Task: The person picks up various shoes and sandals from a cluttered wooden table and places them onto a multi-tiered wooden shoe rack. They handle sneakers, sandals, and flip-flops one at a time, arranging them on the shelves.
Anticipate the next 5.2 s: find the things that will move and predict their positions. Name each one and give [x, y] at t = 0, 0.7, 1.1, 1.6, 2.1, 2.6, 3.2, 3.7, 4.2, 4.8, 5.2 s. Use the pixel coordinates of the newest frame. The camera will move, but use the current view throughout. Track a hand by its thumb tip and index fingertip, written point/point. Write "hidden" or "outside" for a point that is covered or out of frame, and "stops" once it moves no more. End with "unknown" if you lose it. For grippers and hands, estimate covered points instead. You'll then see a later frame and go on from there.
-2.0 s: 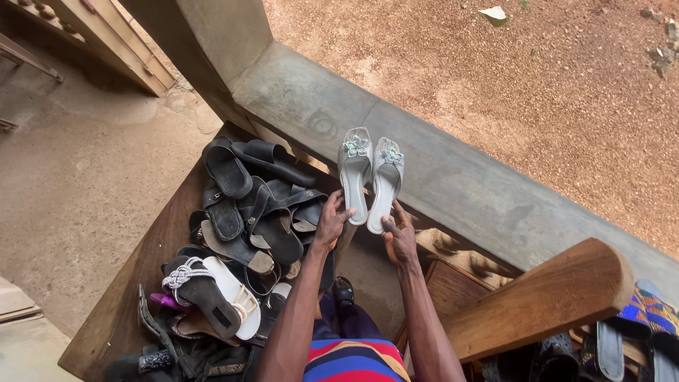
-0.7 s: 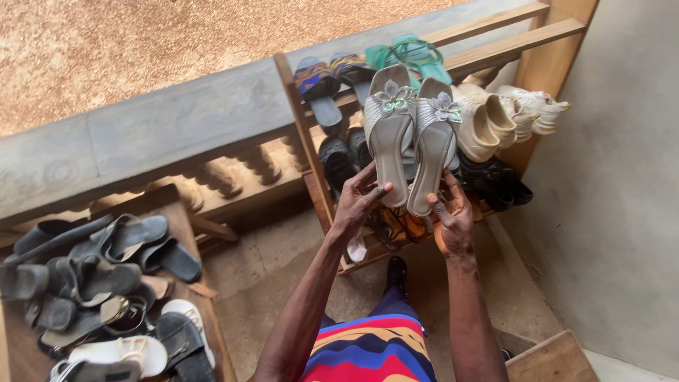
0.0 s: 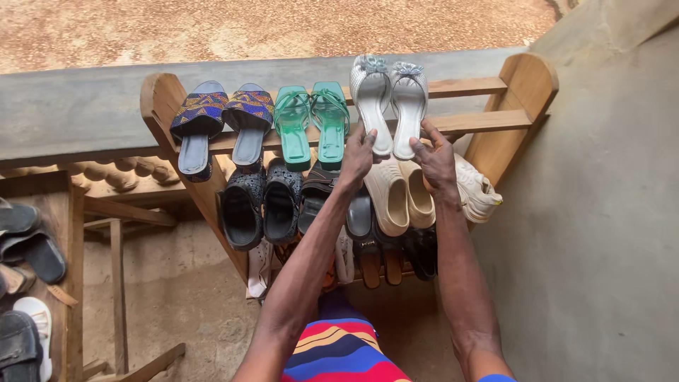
silver flower sandal: [371, 104] [368, 116] [370, 119] [371, 112] [365, 113] [365, 113] hidden hidden hidden hidden hidden
left hand: [377, 132]/[378, 122] [370, 145]/[354, 128] [370, 144]/[354, 126] [372, 137]/[356, 122] [381, 185]/[356, 162] [214, 300]/[165, 292] outside outside outside outside outside
right hand: [412, 140]/[419, 122] [409, 142]/[416, 124] [406, 144]/[416, 126] [405, 135]/[417, 118] [410, 172]/[409, 163] [287, 269]/[295, 226] outside outside outside outside outside

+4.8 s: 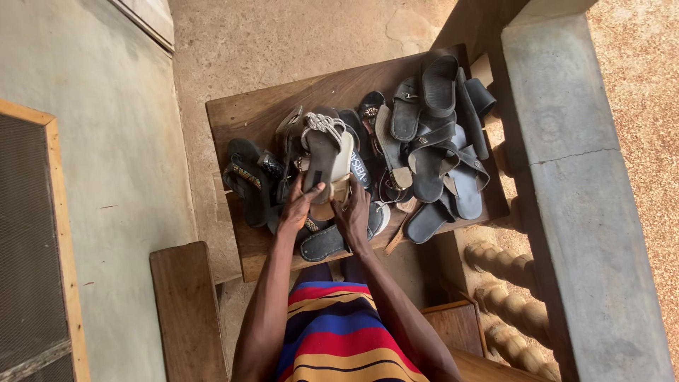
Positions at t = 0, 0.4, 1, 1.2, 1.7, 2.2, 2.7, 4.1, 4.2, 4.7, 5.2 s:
purple jeweled sandal: [311, 161] [311, 161] [322, 166] [325, 168] [327, 175] [327, 174] [327, 175] [328, 179] [328, 182] [330, 177] [341, 194]
purple jeweled sandal: hidden hidden hidden hidden hidden hidden hidden [379, 187] [378, 182] [393, 175] [365, 202]
dark sandal with white braided strap: [319, 155] [271, 156] [267, 174] stops
white flat sandal: [342, 159] [294, 185] [292, 195] stops
black Versace sandal: [356, 159] [348, 154] [328, 156] [340, 160] [353, 162] [340, 175] stops
left hand: [325, 188]/[307, 171] [287, 192]/[260, 177] [330, 172]/[310, 163] [335, 170]/[311, 166] [327, 173]/[305, 170] [326, 175]/[306, 171] [326, 175]/[308, 170] [324, 177]/[313, 176] [324, 178]/[314, 177] [320, 178]/[322, 171] [331, 194]/[341, 192]
right hand: [332, 198]/[351, 176] [344, 187]/[369, 169] [353, 182]/[365, 179] [371, 199]/[377, 203] [377, 191]/[387, 183] [376, 201]/[385, 183] [397, 191]/[398, 181] [359, 202]/[385, 191] [359, 197]/[388, 186] [380, 187]/[388, 204] [368, 233]/[372, 224]

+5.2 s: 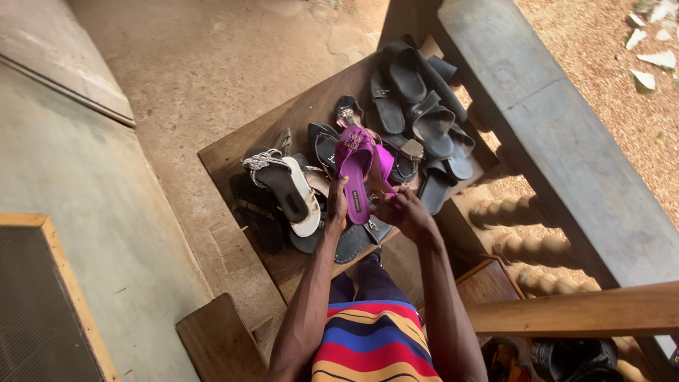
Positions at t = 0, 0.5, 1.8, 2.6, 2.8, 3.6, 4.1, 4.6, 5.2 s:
purple jeweled sandal: [354, 174] [380, 187] outside outside outside outside outside outside outside
purple jeweled sandal: [380, 172] [421, 199] outside outside outside outside outside outside outside
left hand: [344, 177]/[351, 174] [384, 195]/[382, 182] outside outside outside outside outside outside outside
right hand: [393, 198]/[392, 190] [407, 221]/[417, 214] outside outside outside outside outside outside outside

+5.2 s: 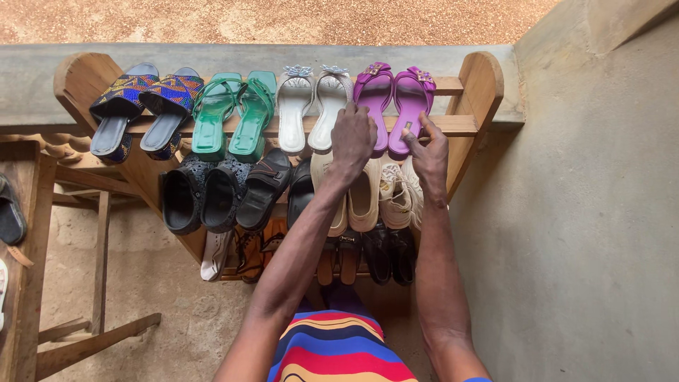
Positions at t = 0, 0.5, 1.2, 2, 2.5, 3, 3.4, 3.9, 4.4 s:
purple jeweled sandal: [372, 105] [348, 111] hidden hidden hidden hidden hidden hidden hidden
purple jeweled sandal: [411, 109] [385, 113] hidden hidden hidden hidden hidden hidden hidden
left hand: [372, 120]/[366, 114] [322, 194]/[333, 173] [21, 347]/[50, 323] outside outside outside/[2, 331] outside outside outside
right hand: [402, 132]/[423, 113] [338, 191]/[351, 172] [42, 339]/[40, 325] outside outside/[16, 296] outside outside outside outside/[6, 290]

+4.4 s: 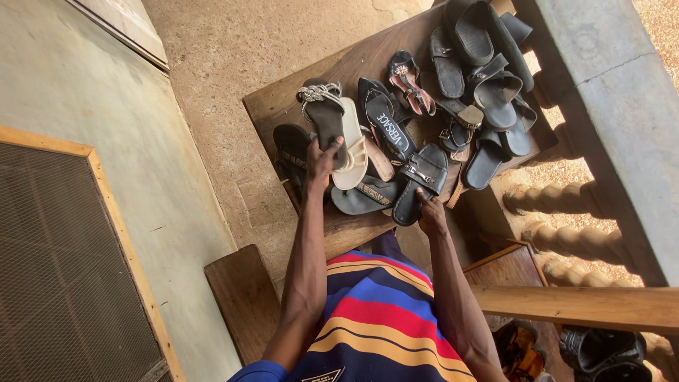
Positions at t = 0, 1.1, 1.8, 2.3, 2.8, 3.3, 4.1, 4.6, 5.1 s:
black slide with metal buckle: [420, 184] [408, 186] [384, 149] [370, 144] [363, 136] [384, 140] [483, 239] outside outside
black slide with metal buckle: [447, 63] [447, 63] [447, 63] [447, 63] [430, 91] [396, 143] [498, 257] outside outside
dark sandal with white braided strap: [326, 121] [339, 104] [347, 98] [347, 98] [347, 98] [347, 98] [347, 98] hidden hidden
left hand: [339, 141]/[331, 138] [339, 123]/[326, 115] [378, 152]/[378, 149] [374, 153]/[372, 146] [366, 149]/[361, 143] [387, 153]/[389, 152] [449, 223]/[465, 207] [580, 359]/[561, 342] outside
right hand: [419, 188]/[414, 188] [407, 191]/[402, 192] [391, 163]/[390, 171] [425, 98]/[455, 82] [406, 133]/[432, 101] [384, 192]/[398, 153] [471, 270]/[469, 263] outside outside

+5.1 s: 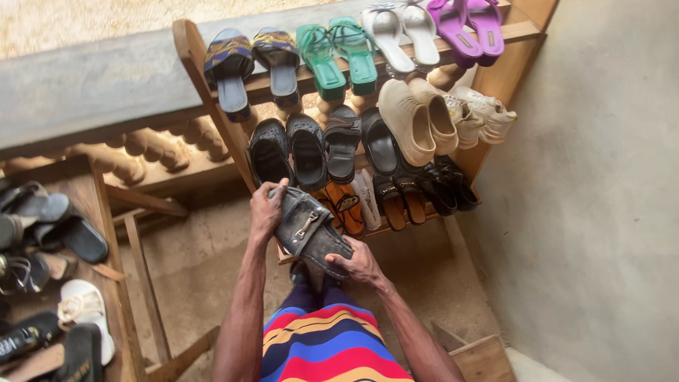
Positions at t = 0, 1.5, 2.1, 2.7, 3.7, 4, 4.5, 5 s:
black slide with metal buckle: [310, 230] [398, 223] [330, 224] [282, 212] [280, 211] [282, 210] [297, 209] [297, 209]
black slide with metal buckle: [312, 235] [401, 225] [332, 226] [285, 214] [284, 214] [285, 213] [300, 210] [300, 210]
left hand: [286, 181]/[284, 190] [377, 212]/[373, 208] [302, 207]/[309, 210] [278, 223]/[269, 215] [282, 231]/[269, 224] [282, 230]/[270, 224] [292, 216]/[292, 209] [296, 242]/[301, 235]
right hand: [328, 257]/[332, 247] [424, 216]/[422, 215] [340, 222]/[341, 228] [278, 207]/[282, 206] [283, 210]/[271, 189] [284, 215]/[276, 188] [293, 217]/[290, 215] [324, 234]/[319, 237]

